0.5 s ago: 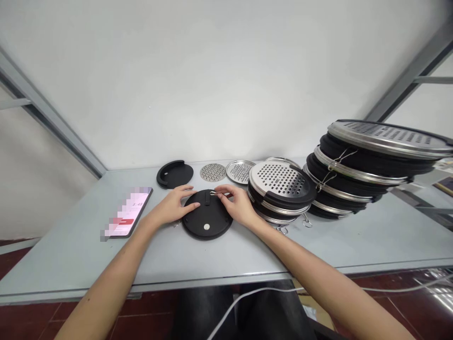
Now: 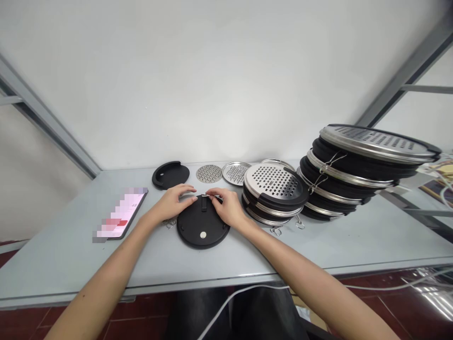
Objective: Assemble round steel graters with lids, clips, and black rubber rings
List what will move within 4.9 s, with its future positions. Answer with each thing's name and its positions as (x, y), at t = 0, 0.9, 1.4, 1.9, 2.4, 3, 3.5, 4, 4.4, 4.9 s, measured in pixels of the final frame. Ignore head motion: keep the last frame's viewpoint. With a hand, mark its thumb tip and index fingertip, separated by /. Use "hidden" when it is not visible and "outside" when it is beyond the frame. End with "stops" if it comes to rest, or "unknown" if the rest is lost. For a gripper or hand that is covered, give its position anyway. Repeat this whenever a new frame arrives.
left hand: (197, 198)/(197, 193) (200, 194)/(204, 196) (207, 204)/(205, 198) (208, 203)/(202, 203) (207, 204)/(205, 197) (206, 204)/(206, 201) (205, 204)/(204, 201) (205, 204)/(205, 202) (206, 204)/(205, 201) (207, 204)/(206, 205)

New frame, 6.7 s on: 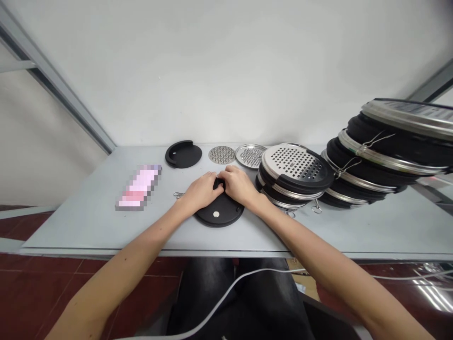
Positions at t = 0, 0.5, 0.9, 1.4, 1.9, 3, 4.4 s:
round steel grater assembly with black cover: (219, 203) (217, 204) (218, 203) (217, 202) (217, 202) (212, 182) (217, 165)
metal wire clip: hidden (221, 176) (221, 176) (224, 175) (221, 176) (218, 159) (205, 151)
left hand: (221, 184)/(220, 182) (221, 184)/(223, 176) (220, 181)/(218, 169) (208, 162)/(209, 166) (197, 150)/(212, 167) (209, 163)/(207, 157) (204, 159)/(201, 151)
right hand: (226, 180)/(218, 181) (230, 179)/(223, 181) (229, 177)/(221, 175) (228, 176)/(221, 172) (224, 178)/(219, 175) (227, 164)/(229, 157) (226, 164)/(227, 156)

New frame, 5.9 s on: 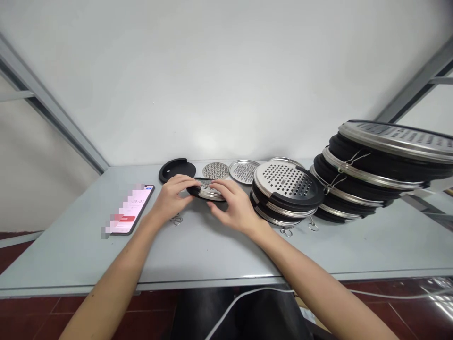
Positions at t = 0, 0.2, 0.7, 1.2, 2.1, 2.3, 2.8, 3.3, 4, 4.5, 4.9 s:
round steel grater assembly with black cover: (209, 190) (209, 190) (243, 183) (306, 164) (288, 174) (289, 175) (287, 174) (292, 176) stops
metal wire clip: (177, 220) (177, 220) (177, 220) (177, 220) (177, 220) (177, 220) (177, 220) (177, 220) (188, 205) (193, 205) (193, 205)
left hand: (195, 191)/(201, 186) (197, 194)/(201, 185) (176, 176)/(182, 173) (193, 187)/(196, 190) (198, 191)/(199, 198) (198, 191)/(199, 197) (198, 192)/(198, 197) (190, 185)/(195, 186) (188, 183)/(191, 181) (187, 188)/(186, 183) (188, 189)/(188, 186)
right hand: (212, 202)/(208, 188) (215, 201)/(205, 189) (263, 195)/(265, 169) (312, 184)/(308, 165) (300, 197)/(283, 183) (291, 201)/(283, 184) (289, 200)/(283, 182) (216, 237)/(205, 230) (190, 217)/(187, 206) (215, 191)/(223, 176) (215, 191)/(220, 180)

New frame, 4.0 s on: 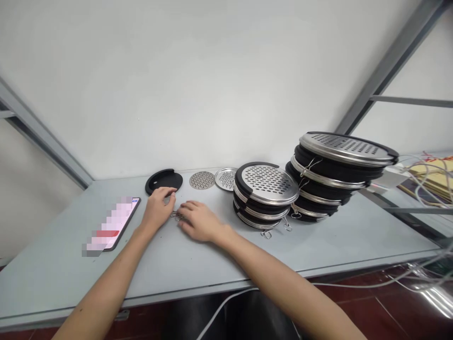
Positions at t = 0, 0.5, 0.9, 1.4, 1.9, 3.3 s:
perforated round steel lid: (228, 178) (228, 178) (228, 179) (218, 179) stops
left hand: (174, 194)/(178, 192) (174, 198)/(174, 194) (176, 199)/(176, 196) (178, 200)/(178, 198) (179, 200)/(179, 196) (183, 204)/(182, 199)
right hand: (177, 228)/(174, 216) (202, 200)/(209, 185) (202, 200)/(207, 189) (200, 203)/(202, 191) (199, 205)/(200, 195) (227, 172)/(239, 171)

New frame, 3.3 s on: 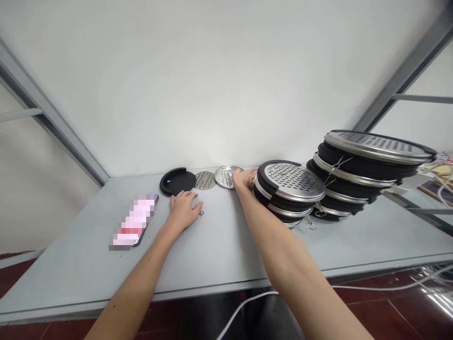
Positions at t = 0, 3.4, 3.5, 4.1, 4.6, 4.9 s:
metal wire clip: (201, 212) (201, 212) (201, 212) (201, 212) (192, 206) (185, 200)
plain round steel plate: hidden (273, 156) (270, 157) (191, 173) (219, 183) (213, 197)
left hand: (200, 202)/(198, 197) (200, 202)/(196, 194) (200, 202)/(197, 195) (194, 195)/(193, 193) (200, 210)/(197, 209) (189, 202)/(188, 199)
right hand: (241, 170)/(252, 169) (273, 161)/(272, 155) (268, 154)/(267, 151) (212, 189)/(201, 185) (226, 200)/(220, 196) (220, 209)/(216, 206)

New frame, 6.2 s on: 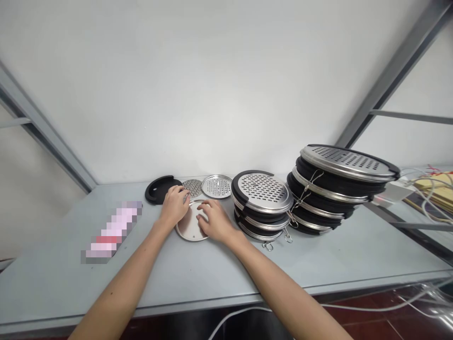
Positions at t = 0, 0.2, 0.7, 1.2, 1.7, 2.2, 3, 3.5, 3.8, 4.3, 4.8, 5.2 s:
toothed steel mesh disc: (192, 188) (192, 188) (192, 188) (192, 191) (192, 191) (189, 189) (197, 200) (195, 209) (195, 209) (191, 212) (193, 218) (193, 217)
left hand: (188, 196)/(191, 194) (189, 199)/(191, 195) (187, 197)/(189, 199) (185, 199)/(186, 201) (185, 197)/(185, 199) (184, 193)/(184, 194) (192, 200)/(190, 202) (188, 205)/(189, 206) (187, 204)/(185, 208) (187, 202)/(187, 201) (191, 223)/(198, 203) (192, 227)/(197, 202)
right hand: (198, 217)/(197, 210) (197, 219)/(195, 212) (197, 219)/(196, 213) (196, 222)/(196, 220) (196, 223)/(196, 220) (196, 225)/(196, 222) (206, 207)/(209, 188) (207, 207)/(202, 202) (209, 206)/(203, 202) (205, 208)/(200, 205) (207, 211)/(199, 207) (208, 213)/(199, 208)

